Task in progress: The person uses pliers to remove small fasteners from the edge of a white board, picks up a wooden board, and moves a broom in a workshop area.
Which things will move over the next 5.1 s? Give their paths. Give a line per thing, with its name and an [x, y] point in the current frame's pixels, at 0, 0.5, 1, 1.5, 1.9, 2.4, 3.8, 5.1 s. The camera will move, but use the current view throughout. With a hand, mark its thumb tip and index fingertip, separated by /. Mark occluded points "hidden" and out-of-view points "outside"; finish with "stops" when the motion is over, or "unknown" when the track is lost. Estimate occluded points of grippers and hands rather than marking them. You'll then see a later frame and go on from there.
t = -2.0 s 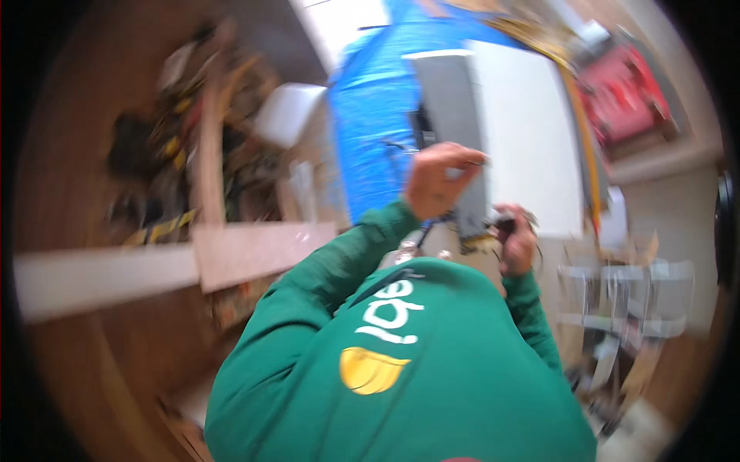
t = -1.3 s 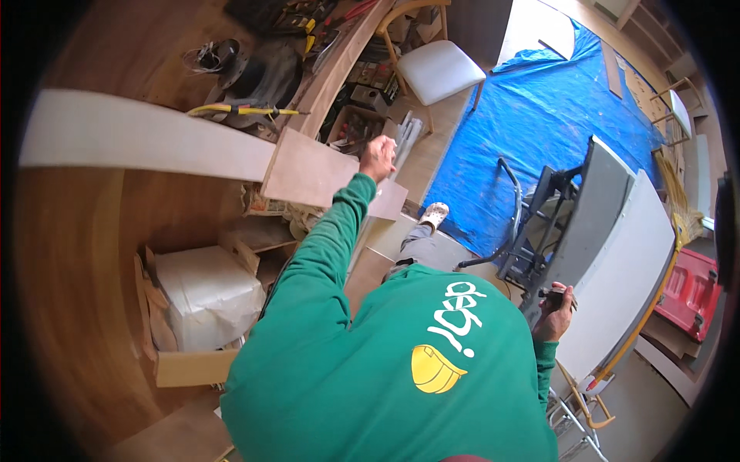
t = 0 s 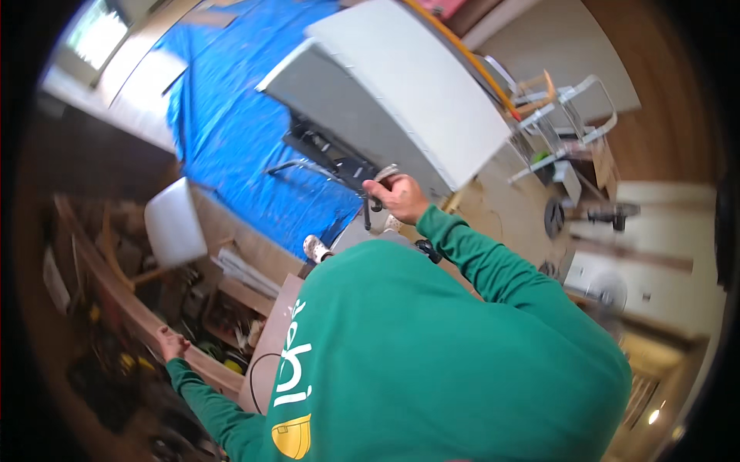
red-handled cutting pliers: [110, 315] [110, 315] [110, 315] [110, 315] [110, 315] [105, 317] [541, 137] [536, 142]
left hand: [168, 340]/[158, 328] [318, 237]/[305, 214] [231, 305]/[237, 297] [182, 370]/[179, 371] [148, 355]/[140, 361] [123, 318]/[116, 318] [445, 122]/[436, 99] [448, 123]/[436, 101]
right hand: [363, 186]/[367, 193] [377, 189]/[391, 191] [341, 228]/[334, 214] [389, 215]/[391, 205] [406, 221]/[407, 213] [411, 222]/[417, 212] [560, 131]/[551, 119] [549, 130]/[545, 127]

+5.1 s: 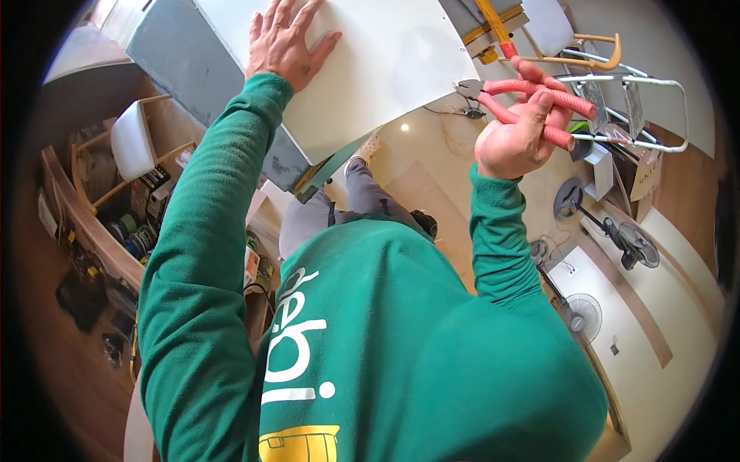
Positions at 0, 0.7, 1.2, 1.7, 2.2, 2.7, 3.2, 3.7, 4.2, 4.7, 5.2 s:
red-handled cutting pliers: [520, 104] [519, 97] [510, 68] [519, 111] [523, 115] [513, 86] [510, 109] [517, 107] [506, 86] [516, 97] [497, 107]
left hand: [330, 38]/[312, 2] [329, 40]/[310, 3] [332, 39]/[312, 3] [328, 41]/[310, 4] outside outside stops
right hand: [548, 88]/[547, 78] [537, 76]/[551, 75] [523, 52]/[523, 16] [541, 99]/[591, 99] [536, 85]/[553, 93] [516, 67]/[542, 53] [518, 93]/[573, 97] [539, 89]/[590, 87] [509, 72]/[537, 69] [523, 79]/[576, 65] [501, 99]/[575, 102]

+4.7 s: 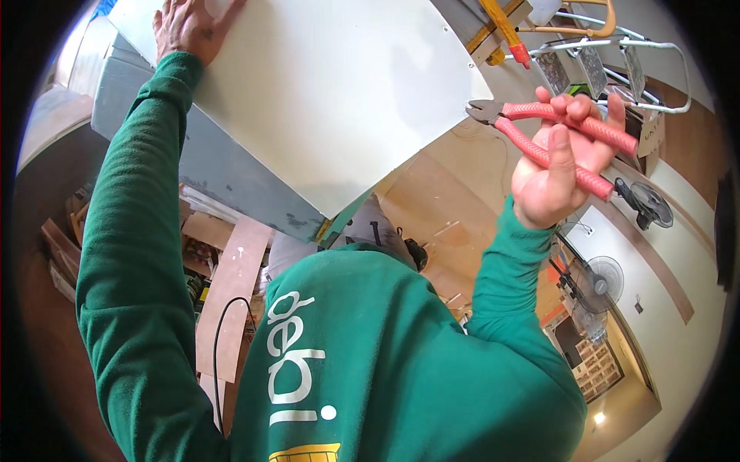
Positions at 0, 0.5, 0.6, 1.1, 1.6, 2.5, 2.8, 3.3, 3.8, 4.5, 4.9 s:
red-handled cutting pliers: [546, 132] [528, 153] [530, 152] [526, 137] [532, 154] [524, 144] [546, 140] [529, 150] [547, 154] [545, 134] [547, 146]
right hand: [560, 127]/[612, 97] [536, 152]/[613, 150] [545, 146]/[612, 152] [515, 153]/[545, 120] [539, 140]/[583, 153] [490, 160]/[521, 136] [532, 137]/[589, 117] [488, 172]/[513, 146] [553, 143]/[601, 139] [521, 144]/[564, 112] [569, 127]/[604, 132]

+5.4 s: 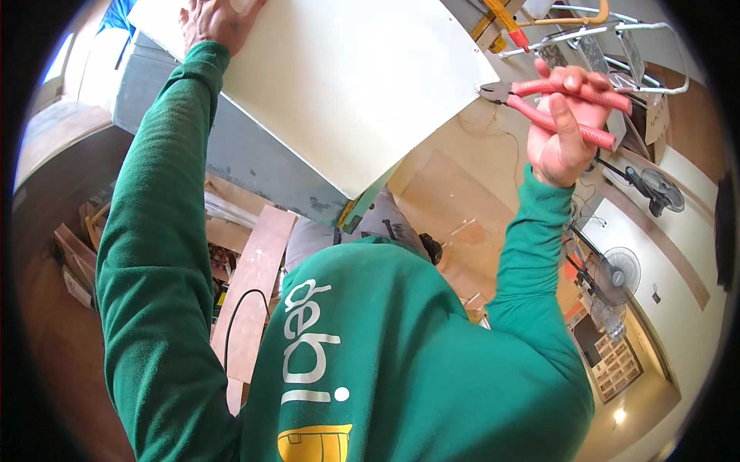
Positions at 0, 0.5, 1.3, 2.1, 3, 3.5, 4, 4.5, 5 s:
red-handled cutting pliers: [550, 104] [525, 116] [549, 101] [521, 101] [543, 97] [554, 107] [550, 114] [556, 106] [554, 109]
right hand: [550, 94]/[585, 76] [500, 121]/[521, 92] [541, 104]/[572, 77] [516, 118]/[533, 77] [549, 99]/[571, 69] [564, 94]/[584, 81] [533, 107]/[558, 101] [563, 103]/[596, 73] [573, 108]/[607, 80]

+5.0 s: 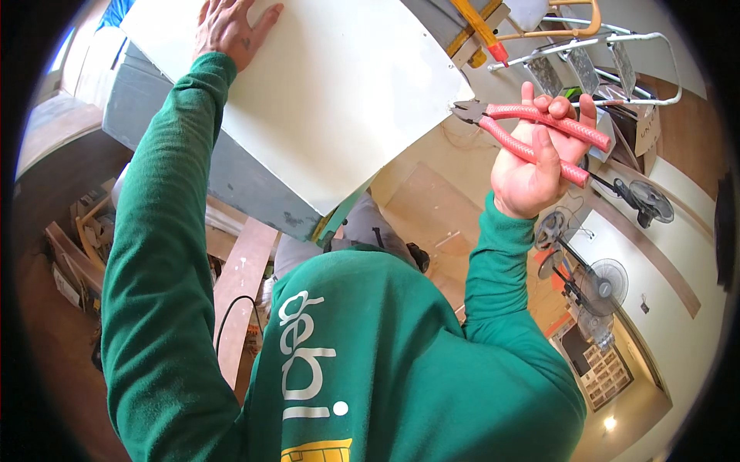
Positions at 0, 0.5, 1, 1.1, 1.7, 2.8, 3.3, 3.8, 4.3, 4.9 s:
red-handled cutting pliers: [525, 128] [508, 124] [518, 133] [519, 132] [524, 126] [525, 118] [515, 118] [487, 145] [526, 136] [528, 128]
right hand: [544, 127]/[584, 97] [497, 122]/[527, 102] [517, 120]/[561, 114] [505, 120]/[542, 112] [535, 108]/[565, 111] [527, 99]/[560, 96] [502, 116]/[535, 95] [469, 123]/[498, 106] [532, 113]/[552, 121] [551, 102]/[574, 107]

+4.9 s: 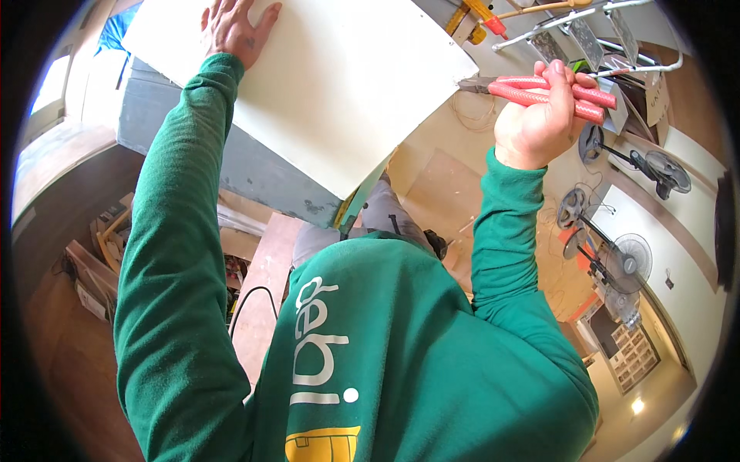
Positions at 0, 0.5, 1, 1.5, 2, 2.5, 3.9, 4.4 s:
red-handled cutting pliers: [533, 92] [532, 83] [523, 78] [502, 92] [534, 88] [526, 61] [518, 76] [498, 98]
right hand: [550, 64]/[575, 68] [553, 50]/[571, 56] [515, 70]/[539, 63] [481, 87]/[511, 77] [559, 61]/[573, 66] [529, 52]/[547, 18] [500, 79]/[527, 48] [482, 96]/[501, 74]

